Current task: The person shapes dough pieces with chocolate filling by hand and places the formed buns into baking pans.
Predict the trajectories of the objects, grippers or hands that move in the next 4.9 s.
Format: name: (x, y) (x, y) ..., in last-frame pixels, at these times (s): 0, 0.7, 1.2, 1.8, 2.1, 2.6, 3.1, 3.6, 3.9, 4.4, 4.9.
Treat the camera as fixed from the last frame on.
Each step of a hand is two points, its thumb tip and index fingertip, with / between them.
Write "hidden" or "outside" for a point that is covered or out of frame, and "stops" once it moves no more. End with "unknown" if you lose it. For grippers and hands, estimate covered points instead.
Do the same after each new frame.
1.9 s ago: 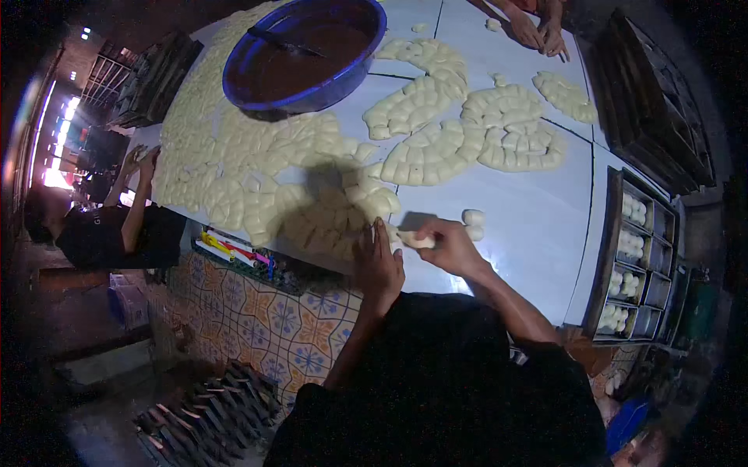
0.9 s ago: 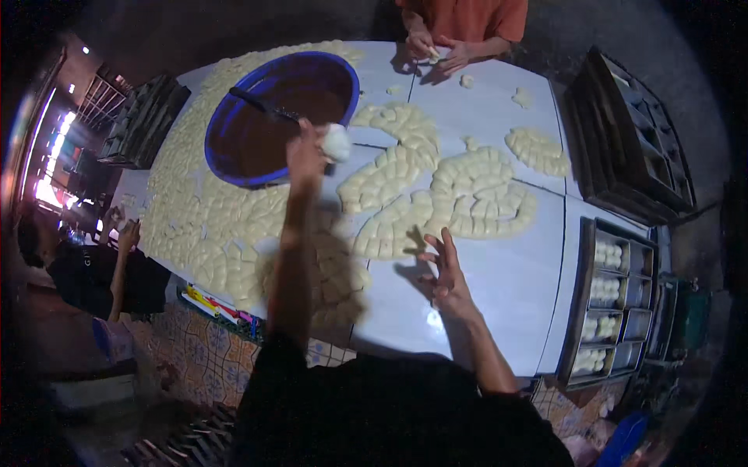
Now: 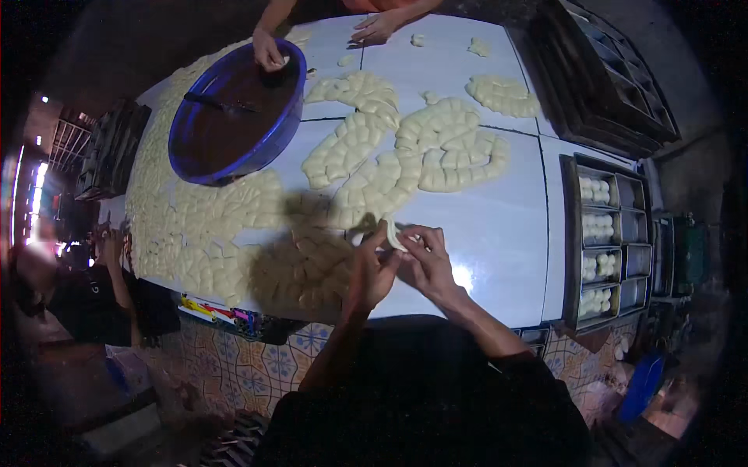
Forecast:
pale dough piece: (395, 237) (436, 292) (450, 258) hidden hidden hidden hidden hidden hidden hidden hidden
pale dough piece: hidden hidden hidden (414, 262) (411, 265) (270, 112) (369, 175) (415, 251) (430, 247) (451, 242) hidden
left hand: (402, 244)/(393, 224) (440, 296)/(432, 259) (351, 292)/(331, 275) (407, 272)/(396, 249) (405, 257)/(410, 254) (253, 102)/(267, 104) (289, 142)/(347, 153) (406, 252)/(406, 240) (421, 263)/(416, 257) (437, 269)/(423, 228) (419, 259)/(408, 228)
right hand: (412, 244)/(406, 230) (441, 287)/(436, 256) (395, 275)/(379, 261) (420, 266)/(417, 251) (421, 256)/(397, 238) (405, 237)/(397, 186) (404, 203)/(392, 189) (420, 244)/(418, 229) (425, 264)/(422, 248) (452, 253)/(445, 232) (431, 276)/(426, 240)

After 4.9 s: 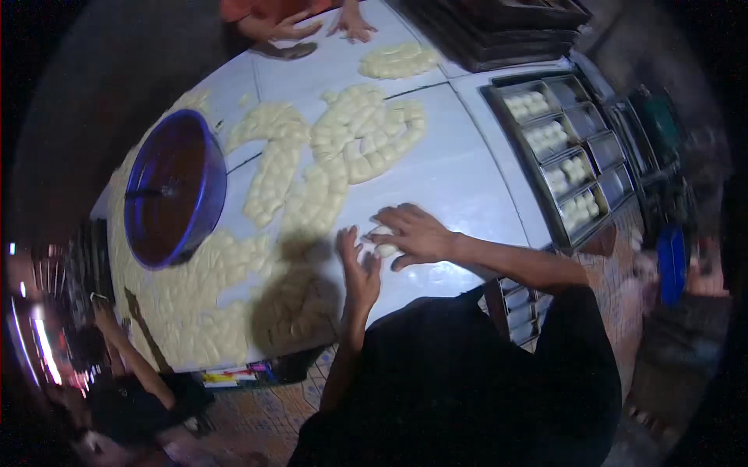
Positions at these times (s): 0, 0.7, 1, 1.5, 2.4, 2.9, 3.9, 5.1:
cluster of four dough buns: (385, 243) (592, 187) (591, 175) (612, 180) stops
pale dough piece: hidden hidden hidden hidden (358, 260) (368, 265) (201, 213) (389, 250)
left hand: (378, 251)/(353, 228) (349, 257)/(346, 246) (346, 250)/(340, 245) (349, 254)/(342, 247) (341, 297)/(320, 282) (368, 265)/(362, 261) (180, 180)/(205, 205) (387, 251)/(360, 232)
right hand: (396, 261)/(373, 231) (613, 177)/(598, 173) (612, 167)/(602, 172) (540, 184)/(537, 172) (360, 276)/(350, 261) (364, 250)/(355, 243) (357, 250)/(344, 225) (389, 245)/(382, 227)

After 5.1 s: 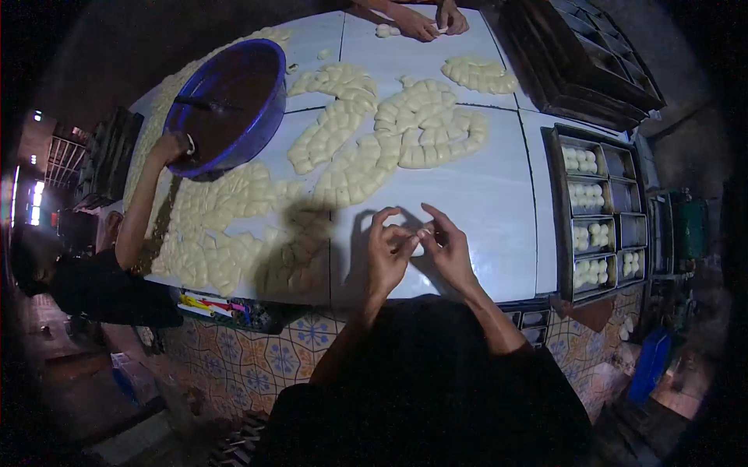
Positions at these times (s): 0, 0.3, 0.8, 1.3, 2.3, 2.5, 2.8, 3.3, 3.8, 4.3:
pale dough piece: (417, 238) (417, 235) (423, 219) stops
pale dough piece: hidden hidden hidden (405, 230) (403, 249) (414, 213) (241, 109) (307, 158) (388, 222) (405, 249)
left hand: (416, 237)/(399, 209) (366, 247)/(351, 222) (294, 279)/(287, 266) (360, 257)/(352, 241) (388, 242)/(395, 229) (323, 215)/(392, 194) (216, 92)/(236, 101) (261, 102)/(281, 118) (388, 227)/(383, 210) (401, 232)/(402, 240)
right hand: (421, 232)/(421, 214) (416, 242)/(417, 216) (321, 281)/(314, 264) (400, 236)/(394, 221) (389, 249)/(375, 232) (402, 241)/(391, 193) (405, 225)/(404, 181) (397, 215)/(397, 189) (401, 231)/(399, 217) (407, 243)/(404, 234)

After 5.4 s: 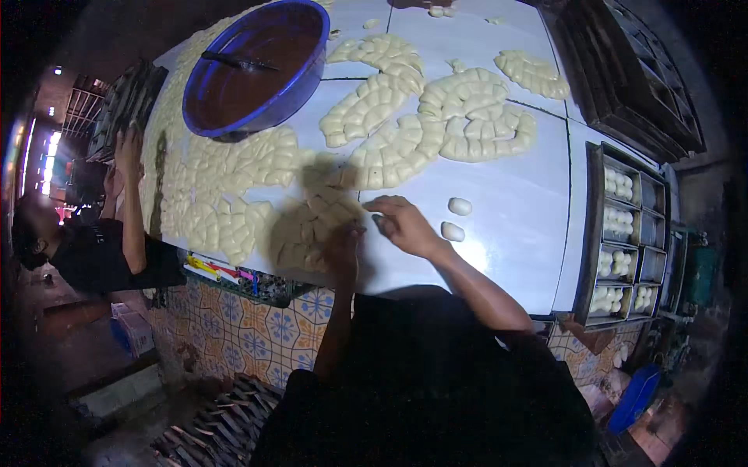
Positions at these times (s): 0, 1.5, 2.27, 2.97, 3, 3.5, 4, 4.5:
pale dough piece: hidden (368, 221) (364, 216) (437, 230) (435, 229) (458, 210) (288, 97) (397, 184)
left hand: (354, 230)/(354, 227) (352, 215)/(359, 205) (357, 217)/(365, 211) (434, 235)/(433, 219) (431, 234)/(430, 221) (359, 193)/(441, 187) (285, 49)/(296, 81) (324, 145)/(395, 158)
right hand: (383, 219)/(372, 204) (532, 218)/(539, 199) (531, 226)/(539, 215) (441, 227)/(437, 215) (441, 225)/(436, 216) (445, 236)/(435, 183) (428, 231)/(437, 188) (422, 190)/(403, 192)

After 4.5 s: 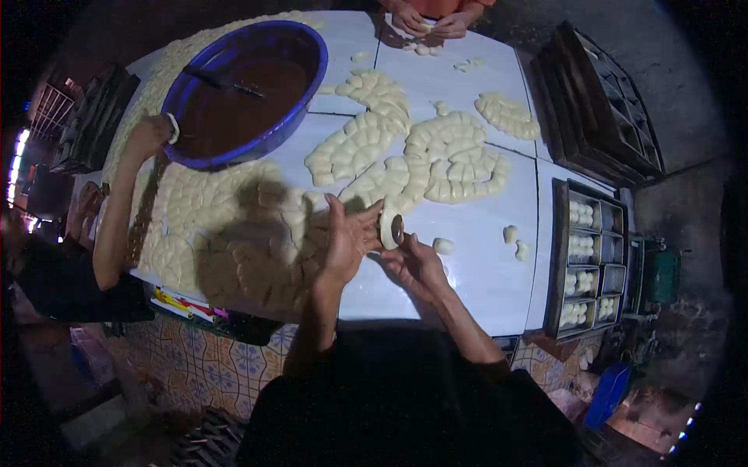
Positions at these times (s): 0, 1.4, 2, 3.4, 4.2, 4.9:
pale dough piece: (392, 228) (422, 276) (457, 273) hidden (458, 272) hidden
pale dough piece: hidden hidden hidden (322, 108) (405, 227) (431, 283)
left hand: (328, 190)/(389, 202) (419, 272)/(418, 268) (411, 274)/(399, 231) (275, 93)/(313, 99) (407, 238)/(398, 217) (431, 281)/(423, 242)
right hand: (413, 233)/(392, 233) (426, 277)/(425, 268) (462, 283)/(477, 243) (419, 268)/(421, 199) (414, 246)/(412, 225) (437, 272)/(436, 254)

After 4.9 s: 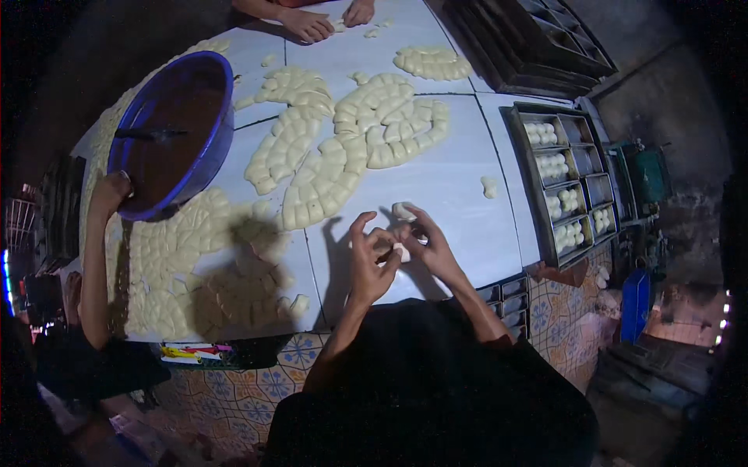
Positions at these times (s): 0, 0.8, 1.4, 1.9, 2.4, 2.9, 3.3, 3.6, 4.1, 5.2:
cluster of four dough buns: hidden (404, 229) (520, 217) (580, 224) (593, 229) (596, 222) stops
small dough lump: (489, 187) (489, 187) (489, 187) (466, 190) (441, 193) (412, 215) (349, 234) (218, 128) hidden (393, 266)
left hand: (398, 248)/(374, 213) (395, 237)/(382, 192) (392, 230)/(391, 216) (469, 205)/(471, 182) (424, 182)/(432, 182) (384, 221)/(374, 194) (317, 240)/(337, 215) (192, 127)/(218, 120) (241, 146)/(254, 152) (376, 259)/(357, 226)
right hand: (402, 238)/(397, 220) (416, 252)/(413, 207) (534, 197)/(518, 194) (592, 217)/(583, 216) (584, 232)/(601, 218) (406, 214)/(400, 201) (339, 240)/(325, 212) (361, 200)/(332, 170) (345, 186)/(333, 181) (394, 254)/(386, 228)

